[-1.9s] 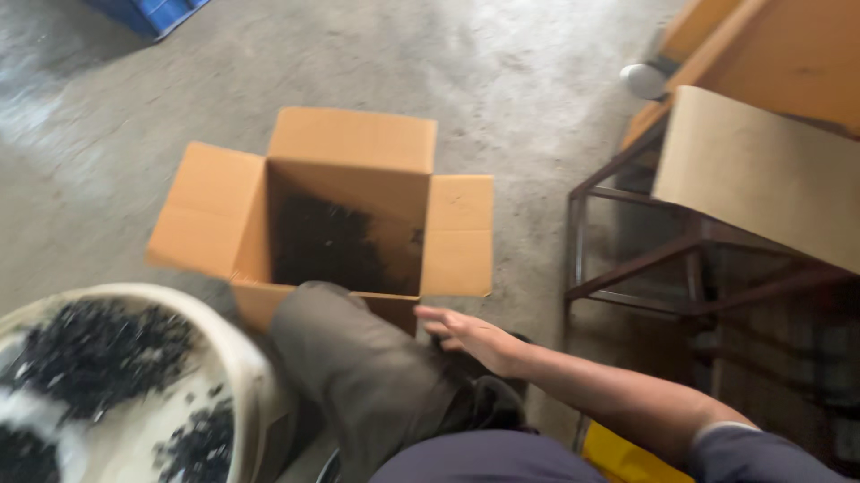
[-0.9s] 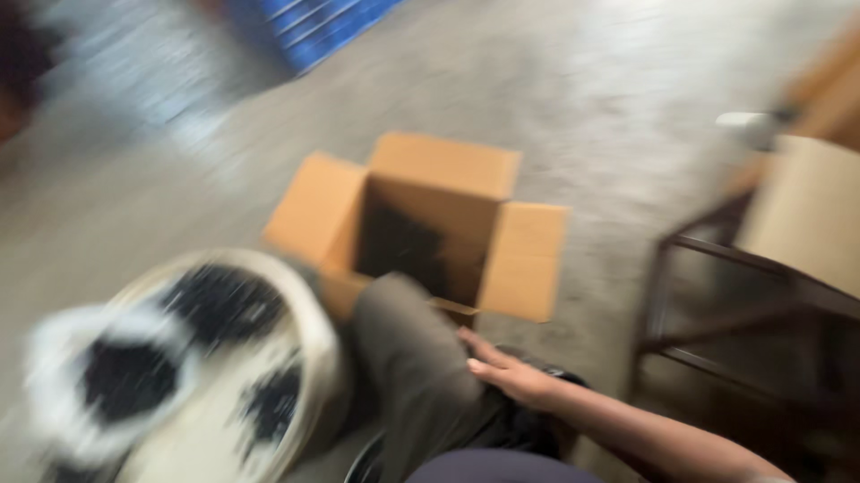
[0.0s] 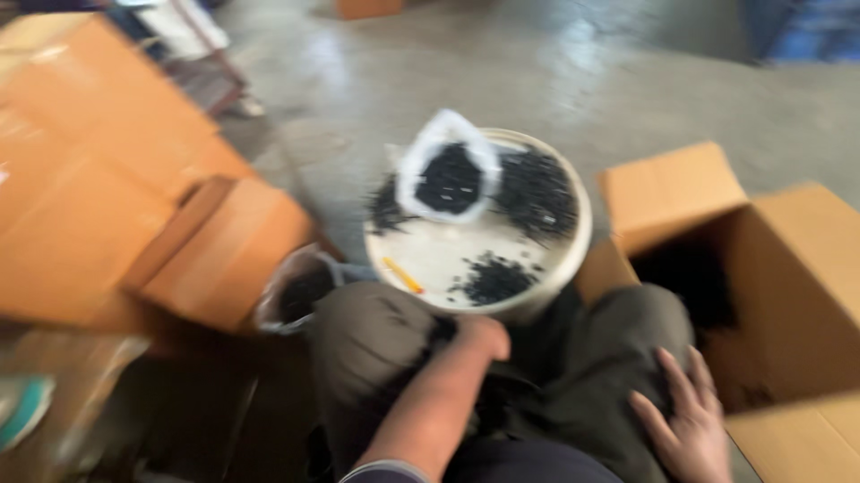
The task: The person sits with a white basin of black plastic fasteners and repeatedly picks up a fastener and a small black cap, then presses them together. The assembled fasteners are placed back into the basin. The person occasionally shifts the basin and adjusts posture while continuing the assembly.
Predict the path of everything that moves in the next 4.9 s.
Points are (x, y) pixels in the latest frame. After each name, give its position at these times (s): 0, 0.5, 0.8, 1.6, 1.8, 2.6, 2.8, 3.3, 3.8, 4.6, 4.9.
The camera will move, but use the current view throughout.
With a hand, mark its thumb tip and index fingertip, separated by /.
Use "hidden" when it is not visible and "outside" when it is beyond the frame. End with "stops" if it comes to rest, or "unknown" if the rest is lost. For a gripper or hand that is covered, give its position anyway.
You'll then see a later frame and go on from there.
left hand: (495, 349)/(490, 336) (522, 334)/(506, 319) (528, 356)/(516, 337) (499, 355)/(481, 353) (485, 366)/(478, 365) (481, 324)/(472, 309) (477, 320)/(467, 300) (481, 325)/(470, 310) (484, 326)/(469, 316) (369, 402)/(358, 389) (370, 418)/(356, 407)
right hand: (632, 399)/(661, 353) (657, 414)/(665, 390) (660, 418)/(662, 398) (516, 359)/(540, 362) (504, 363)/(533, 360) (501, 361)/(502, 339) (517, 328)/(520, 306) (524, 311)/(532, 304) (530, 315)/(536, 309) (692, 415)/(710, 398) (707, 430)/(720, 416)

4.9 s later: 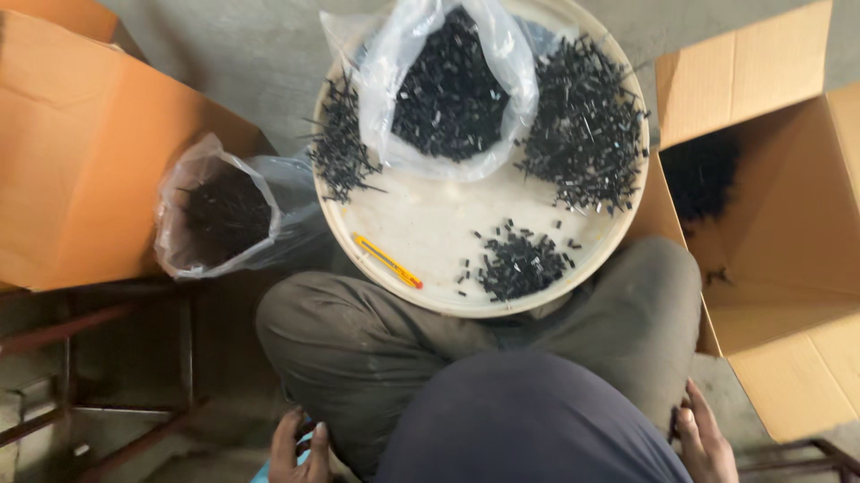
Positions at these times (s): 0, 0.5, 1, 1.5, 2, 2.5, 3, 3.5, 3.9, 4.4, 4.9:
black plastic sprue with caps: hidden hidden (583, 215) (500, 301) (450, 301) (434, 310) (428, 318) (456, 313) (485, 324) (480, 303) (448, 294)
left hand: (321, 422)/(300, 406) (306, 313)/(253, 289) (312, 297)/(277, 283) (449, 302)/(440, 285) (463, 299)/(460, 300) (451, 309)/(447, 303) (448, 315)/(444, 307) (469, 312)/(465, 307) (484, 326)/(482, 320) (475, 309)/(467, 304) (460, 289)/(450, 297)
right hand: (684, 407)/(693, 379) (626, 277)/(669, 243) (580, 230)/(588, 220) (509, 314)/(512, 290) (512, 320)/(507, 278) (563, 295)/(516, 283) (666, 248)/(582, 282) (518, 308)/(509, 282) (509, 268)/(507, 277) (491, 301)/(496, 298) (519, 282)/(507, 275)

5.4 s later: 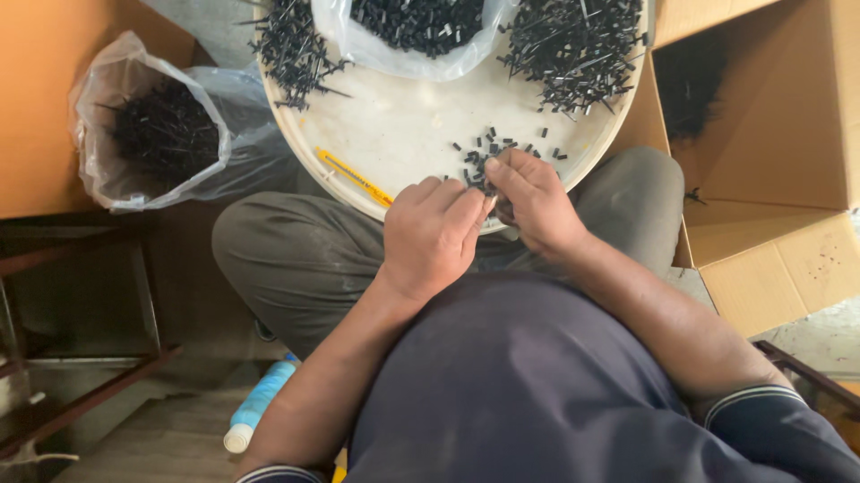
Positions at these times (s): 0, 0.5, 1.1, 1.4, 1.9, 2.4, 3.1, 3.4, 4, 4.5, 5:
black plastic sprue with caps: (486, 199) (478, 179) (391, 201) (385, 197) (412, 187) hidden hidden hidden hidden hidden hidden
bunch of black plastic sprues: hidden hidden hidden (571, 30) (546, 65) (467, 119) stops
black plastic sprue with caps: hidden hidden hidden hidden hidden (470, 196) (471, 202) (472, 195) (479, 191) (493, 192) (475, 186)
left hand: (488, 199)/(473, 206) (478, 181)/(467, 180) (386, 175)/(388, 180) (395, 179)/(404, 172) (420, 177)/(430, 171) (457, 209)/(460, 187) (473, 227)/(473, 220) (467, 199)/(462, 194) (476, 188)/(467, 190) (489, 200)/(479, 198) (467, 181)/(453, 198)
right hand: (495, 160)/(501, 180) (479, 181)/(477, 194) (589, 88)/(574, 101) (577, 39)/(567, 60) (529, 101)/(531, 114) (487, 199)/(503, 206) (488, 184)/(475, 182) (483, 198)/(482, 191) (493, 197)/(492, 178) (506, 152)/(502, 172) (482, 195)/(491, 191)

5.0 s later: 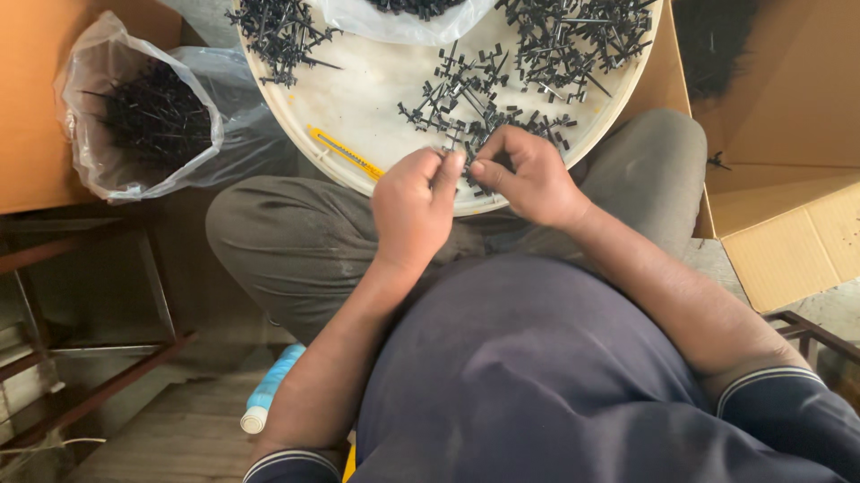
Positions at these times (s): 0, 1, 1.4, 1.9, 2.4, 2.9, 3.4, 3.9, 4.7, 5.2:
black plastic sprue with caps: (466, 161) (478, 169) (472, 179) (411, 187) hidden hidden hidden hidden hidden hidden
black plastic sprue with caps: hidden hidden hidden (458, 130) (445, 139) (452, 157) (480, 166) (475, 160) (449, 164) (481, 169)
left hand: (457, 154)/(443, 174) (479, 174)/(456, 190) (470, 178)/(452, 194) (406, 150)/(412, 164) (456, 148)/(442, 143) (462, 157)/(456, 151) (480, 176)/(473, 171) (475, 164)/(468, 156) (464, 159)/(451, 168) (483, 171)/(470, 174)
right hand: (475, 171)/(485, 166) (486, 134)/(490, 157) (477, 172)/(474, 192) (519, 143)/(518, 152) (544, 129)/(537, 146) (509, 145)/(501, 145) (491, 167)/(494, 166) (516, 143)/(503, 155) (505, 151)/(493, 147) (512, 136)/(508, 148)

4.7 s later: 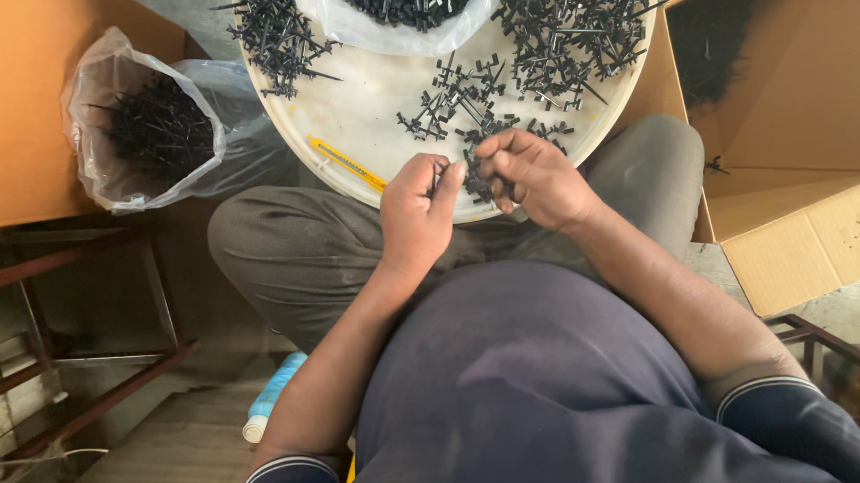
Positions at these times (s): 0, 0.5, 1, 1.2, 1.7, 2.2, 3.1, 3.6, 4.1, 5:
black plastic sprue with caps: (445, 170) (478, 175) (436, 188) (391, 169) (316, 50) (356, 78) stops
black plastic sprue with caps: hidden hidden hidden hidden (434, 120) (431, 116) (461, 178) (481, 185) (470, 178) (473, 176)
left hand: (460, 166)/(448, 175) (479, 177)/(466, 180) (438, 164)/(434, 181) (383, 154)/(385, 160) (324, 34)/(289, 28) (437, 130)/(422, 116) (459, 181)/(460, 182) (478, 198)/(472, 193) (461, 181)/(456, 183) (464, 175)/(462, 193)
right hand: (501, 157)/(489, 154) (507, 142)/(504, 155) (482, 190)/(491, 186) (536, 151)/(535, 152) (561, 164)/(551, 167) (539, 163)/(534, 176) (503, 171)/(493, 167) (492, 147)/(500, 168) (485, 179)/(492, 183) (493, 182)/(490, 179)

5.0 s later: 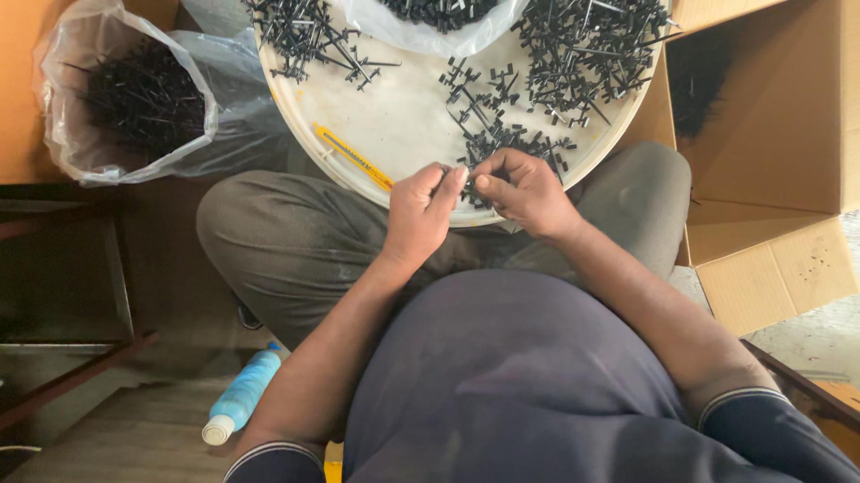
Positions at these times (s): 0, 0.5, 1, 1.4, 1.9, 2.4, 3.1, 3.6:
black plastic sprue with caps: (468, 176) (470, 167) (419, 125) (429, 142) hidden hidden hidden hidden
black plastic sprue with caps: hidden hidden hidden hidden (480, 130) (483, 170) (484, 168) (441, 157)
left hand: (461, 174)/(457, 192) (473, 166)/(460, 167) (412, 110)/(414, 136) (451, 132)/(449, 132) (489, 125)/(475, 135) (481, 167)/(474, 168) (481, 164)/(470, 162) (453, 148)/(448, 169)
right hand: (485, 183)/(482, 180) (482, 163)/(476, 172) (550, 141)/(546, 136) (577, 144)/(570, 158) (571, 149)/(556, 168) (501, 166)/(497, 162) (506, 166)/(502, 175) (518, 157)/(520, 158)

